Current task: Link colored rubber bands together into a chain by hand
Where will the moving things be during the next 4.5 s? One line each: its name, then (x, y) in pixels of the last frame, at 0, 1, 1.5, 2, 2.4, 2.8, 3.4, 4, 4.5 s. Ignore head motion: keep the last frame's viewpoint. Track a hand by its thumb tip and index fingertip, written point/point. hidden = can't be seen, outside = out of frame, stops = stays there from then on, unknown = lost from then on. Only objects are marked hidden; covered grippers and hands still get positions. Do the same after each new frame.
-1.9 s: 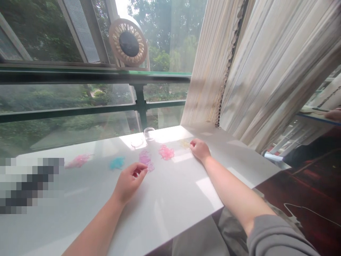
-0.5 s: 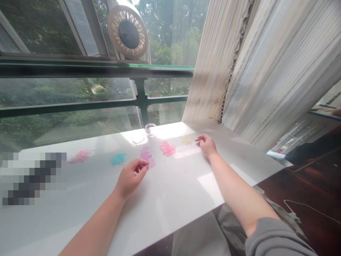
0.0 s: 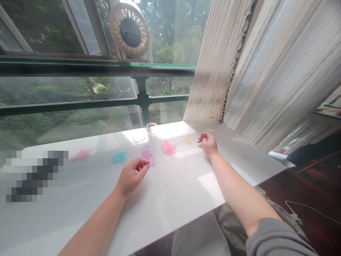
small pile of pink rubber bands: (82, 154) (82, 154) hidden hidden hidden (80, 176) (79, 173) stops
left hand: (149, 166)/(149, 166) (135, 162)/(138, 162) (102, 153)/(94, 146) (93, 153)/(95, 154) (91, 163)/(94, 164) (79, 165)/(83, 162) (82, 157)/(83, 155) (85, 156)/(84, 159) (106, 146)/(107, 148)
right hand: (202, 139)/(201, 136) (156, 166)/(152, 169) (161, 162)/(157, 163) (161, 164)/(157, 165) (160, 163)/(157, 165) (160, 164)/(157, 166) (160, 163)/(157, 166) (160, 163)/(156, 165) (158, 165)/(154, 166)

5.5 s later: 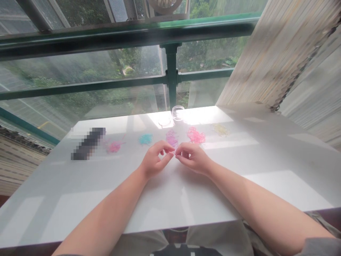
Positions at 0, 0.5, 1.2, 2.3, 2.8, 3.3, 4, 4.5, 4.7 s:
pink rubber band: (174, 152) (175, 155) (175, 154) (174, 154) (173, 153) (169, 149) (165, 146) (159, 147) (125, 136)
left hand: (172, 154)/(174, 152) (173, 155)/(175, 155) (173, 155)/(174, 154) (172, 155)/(174, 157) (171, 153)/(173, 154) (169, 149)/(170, 150) (162, 144)/(166, 148) (157, 148)/(158, 150) (125, 138)/(124, 137)
right hand: (178, 158)/(178, 158) (179, 159)/(178, 159) (180, 157)/(179, 158) (182, 156)/(180, 158) (180, 155)/(179, 156) (182, 147)/(179, 149) (185, 143)/(178, 142) (182, 149)/(179, 149) (182, 150)/(179, 151)

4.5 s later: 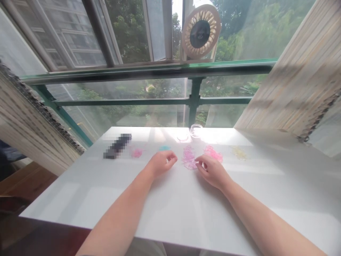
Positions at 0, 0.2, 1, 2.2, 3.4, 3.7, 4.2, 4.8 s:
pink rubber band: (177, 159) (149, 144) hidden hidden hidden hidden hidden hidden
left hand: (176, 159)/(176, 161) (149, 145)/(147, 145) (143, 146)/(144, 147) (188, 166)/(186, 170) (192, 169)/(192, 174) (193, 169)/(192, 172) stops
right hand: (199, 165)/(195, 164) (199, 165)/(195, 166) (198, 165)/(196, 167) (196, 168)/(195, 167) (197, 171)/(197, 171) stops

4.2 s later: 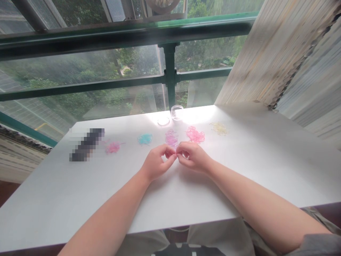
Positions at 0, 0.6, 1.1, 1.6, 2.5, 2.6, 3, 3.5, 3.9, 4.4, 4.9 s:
left hand: (175, 156)/(175, 157) (174, 156)/(175, 155) (173, 155)/(174, 155) (173, 157)/(174, 159) (171, 156)/(170, 158) (170, 155)/(170, 157) (169, 154)/(168, 156) (172, 153)/(172, 156) (171, 152)/(171, 154) (170, 152)/(170, 153) (169, 151)/(172, 150)
right hand: (181, 157)/(180, 158) (181, 156)/(181, 158) (179, 156)/(178, 156) (180, 157)/(181, 158) (179, 154)/(179, 156) (179, 153)/(179, 155) (181, 152)/(178, 151) (178, 153)/(174, 153) (179, 153)/(177, 154) stops

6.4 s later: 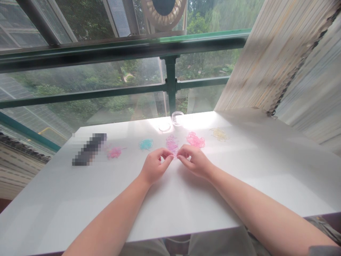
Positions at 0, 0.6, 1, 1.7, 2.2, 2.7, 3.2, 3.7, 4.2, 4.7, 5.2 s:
purple rubber band: (175, 156) (176, 157) (175, 157) (176, 157) (176, 157) (176, 156) (176, 156) (176, 158) (177, 157) (179, 152) (178, 149)

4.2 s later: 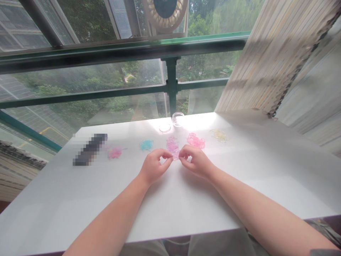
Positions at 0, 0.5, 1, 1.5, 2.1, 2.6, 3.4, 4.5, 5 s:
purple rubber band: (177, 158) (180, 153) (178, 150) hidden hidden hidden hidden hidden hidden
left hand: (171, 159)/(172, 158) (168, 156)/(169, 155) (168, 156)/(170, 155) (168, 156)/(170, 155) (168, 155)/(169, 155) (168, 155)/(170, 154) (169, 156)/(170, 155) (174, 159)/(178, 149) (174, 160)/(175, 149)
right hand: (183, 159)/(181, 161) (184, 154)/(181, 156) (183, 152)/(179, 154) (183, 151)/(177, 150) (185, 151)/(176, 144) (186, 152)/(176, 148) (185, 153)/(178, 153) (182, 153)/(175, 151) (182, 153)/(174, 149)

